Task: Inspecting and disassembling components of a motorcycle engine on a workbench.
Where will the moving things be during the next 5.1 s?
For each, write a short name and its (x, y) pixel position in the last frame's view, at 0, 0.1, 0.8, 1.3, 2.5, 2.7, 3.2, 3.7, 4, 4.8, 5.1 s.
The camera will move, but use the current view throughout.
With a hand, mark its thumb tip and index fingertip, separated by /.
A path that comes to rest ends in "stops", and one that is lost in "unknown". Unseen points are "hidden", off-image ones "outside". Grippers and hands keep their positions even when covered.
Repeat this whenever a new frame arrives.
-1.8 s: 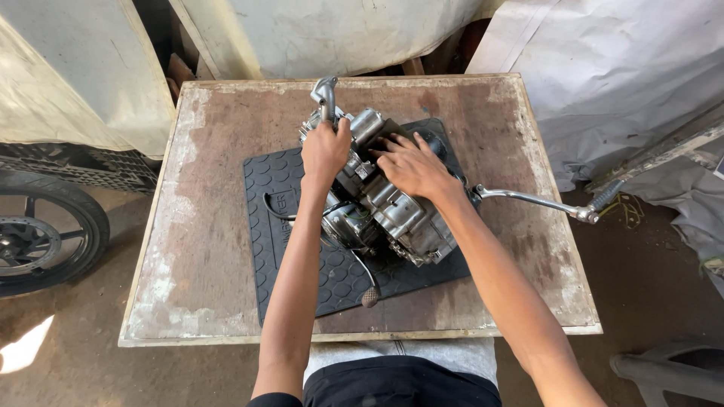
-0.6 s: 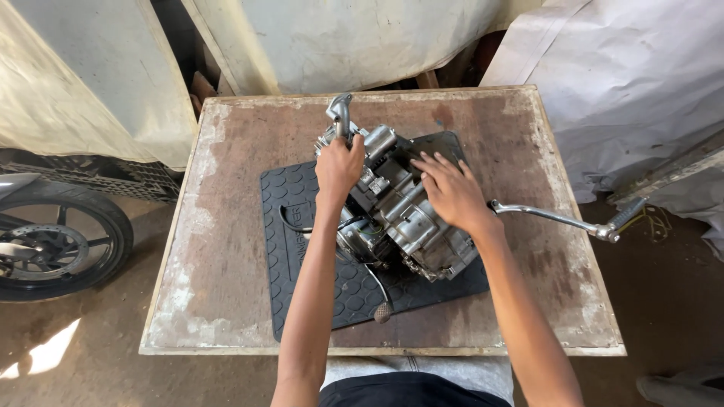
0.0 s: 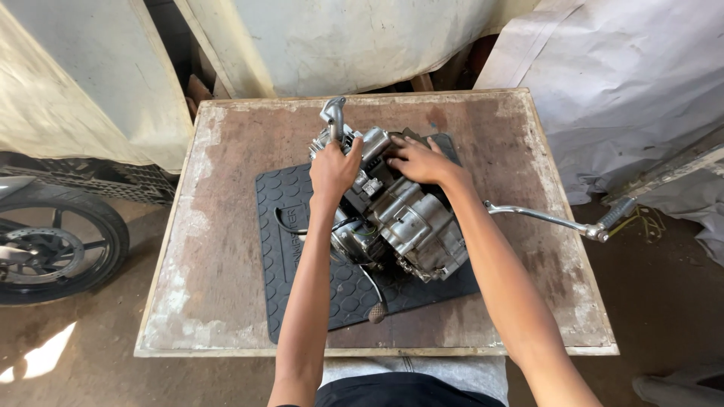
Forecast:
dark sheet of sandpaper: (405, 142) (407, 142) (419, 152) (437, 174) (406, 165) (413, 161) (399, 140) (410, 166) (402, 145) (416, 167) (410, 155)
left hand: (361, 138)/(345, 157) (359, 137)/(344, 157) (355, 136)/(344, 158) (352, 133)/(345, 152) (356, 134)/(344, 155) (355, 133)/(346, 155) (354, 133)/(345, 154) (360, 136)/(347, 157) (359, 136)/(339, 147) (356, 139)/(333, 129) (355, 137)/(344, 140)
right hand: (389, 159)/(390, 158) (387, 159)/(392, 157) (414, 155)/(427, 180) (434, 198)/(429, 182) (402, 173)/(401, 165) (404, 175)/(407, 161) (384, 162)/(391, 167) (407, 190)/(404, 175) (391, 169)/(393, 162) (411, 190)/(411, 174) (404, 173)/(401, 166)

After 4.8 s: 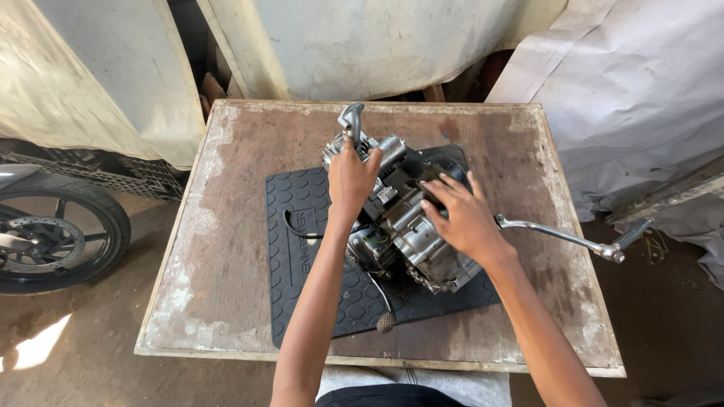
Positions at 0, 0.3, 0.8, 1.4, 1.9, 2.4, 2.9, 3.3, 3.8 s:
dark sheet of sandpaper: (432, 181) (426, 168) (435, 168) (426, 164) (414, 153) (419, 176) (436, 181) (439, 180) (436, 172)
left hand: (373, 149)/(349, 138) (373, 148)/(360, 149) (371, 148)/(348, 136) (373, 147)/(348, 136) (372, 146)/(344, 136) (372, 141)/(338, 134) (376, 144)/(342, 135) (374, 144)/(350, 138) (373, 142)/(343, 136)
right hand: (427, 203)/(427, 187) (420, 185)/(416, 178) (427, 195)/(426, 176) (410, 194)/(414, 180) (405, 173)/(403, 168) (432, 182)/(423, 187) (425, 182)/(427, 186) (435, 180)/(438, 187) (434, 183)/(434, 183)

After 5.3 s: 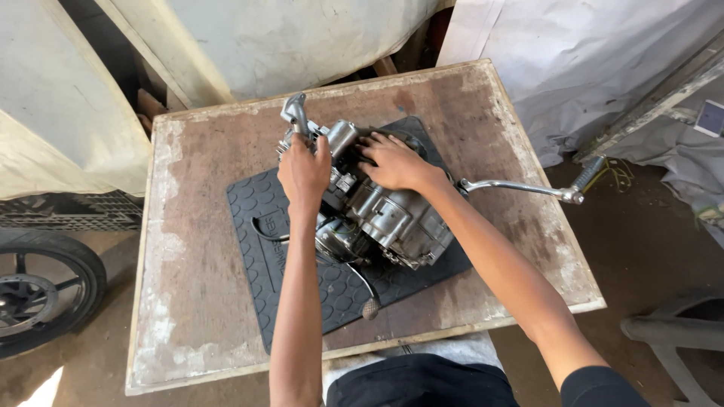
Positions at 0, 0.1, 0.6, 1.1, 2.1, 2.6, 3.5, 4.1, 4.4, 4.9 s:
dark sheet of sandpaper: (371, 142) (371, 143) (373, 142) (379, 150) (368, 133) (371, 138) (371, 134) (391, 138) (381, 131) (391, 132)
left hand: (321, 136)/(310, 148) (321, 137)/(310, 148) (320, 136)/(310, 147) (319, 137)/(309, 149) (314, 135)/(305, 145) (314, 134)/(305, 145) (326, 137)/(316, 143) (338, 151)/(318, 142) (337, 148)/(318, 143) (327, 144)/(318, 140)
right hand: (362, 164)/(363, 156) (362, 167)/(362, 158) (365, 162)/(363, 155) (373, 177)/(379, 177) (353, 151)/(363, 148) (376, 161)/(368, 159) (357, 149)/(356, 136) (379, 167)/(393, 143) (357, 140)/(380, 145) (384, 161)/(386, 141)

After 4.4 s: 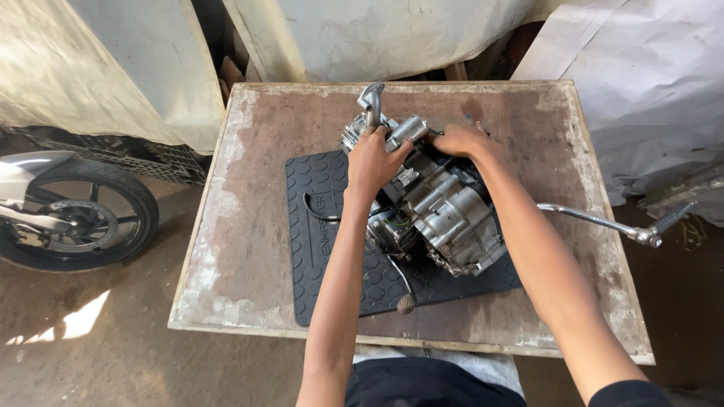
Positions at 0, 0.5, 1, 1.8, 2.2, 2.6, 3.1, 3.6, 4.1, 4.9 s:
dark sheet of sandpaper: (451, 136) (467, 137) (460, 137) (450, 138) (461, 142) (455, 143) (463, 140) (455, 135) (460, 136) (453, 136)
right hand: (425, 140)/(445, 149) (454, 165)/(457, 146) (439, 134)/(450, 149) (434, 146)/(442, 143) (451, 165)/(449, 148) (442, 152)/(442, 137) (447, 152)/(444, 141) (437, 141)/(443, 133) (447, 148)/(447, 130) (429, 141)/(439, 130)

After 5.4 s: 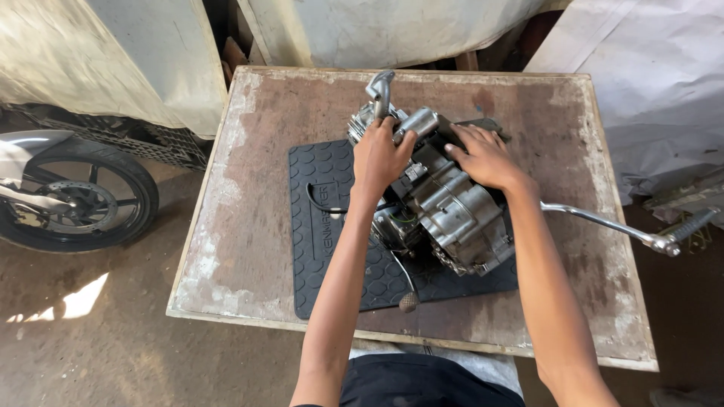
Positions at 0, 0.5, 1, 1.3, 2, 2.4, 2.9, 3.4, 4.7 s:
right hand: (452, 148)/(455, 129) (439, 139)/(450, 127) (456, 156)/(458, 136) (452, 153)/(458, 138) (451, 158)/(462, 143) (458, 141)/(453, 127) (449, 134)/(449, 118) (452, 154)/(452, 141) (439, 137)/(442, 130)

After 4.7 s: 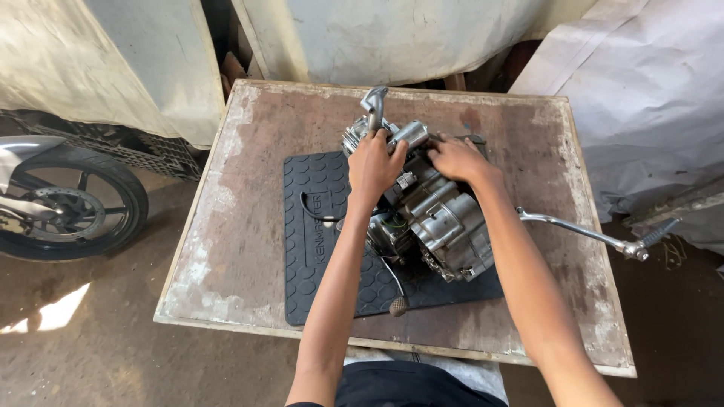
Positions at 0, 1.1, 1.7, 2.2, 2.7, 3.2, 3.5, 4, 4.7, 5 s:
right hand: (430, 150)/(433, 143) (438, 150)/(434, 143) (457, 176)/(450, 160) (439, 146)/(430, 136) (461, 158)/(444, 146) (442, 158)/(437, 143) (450, 155)/(441, 153) (448, 164)/(445, 151) (447, 164)/(443, 156) (420, 144)/(428, 146)

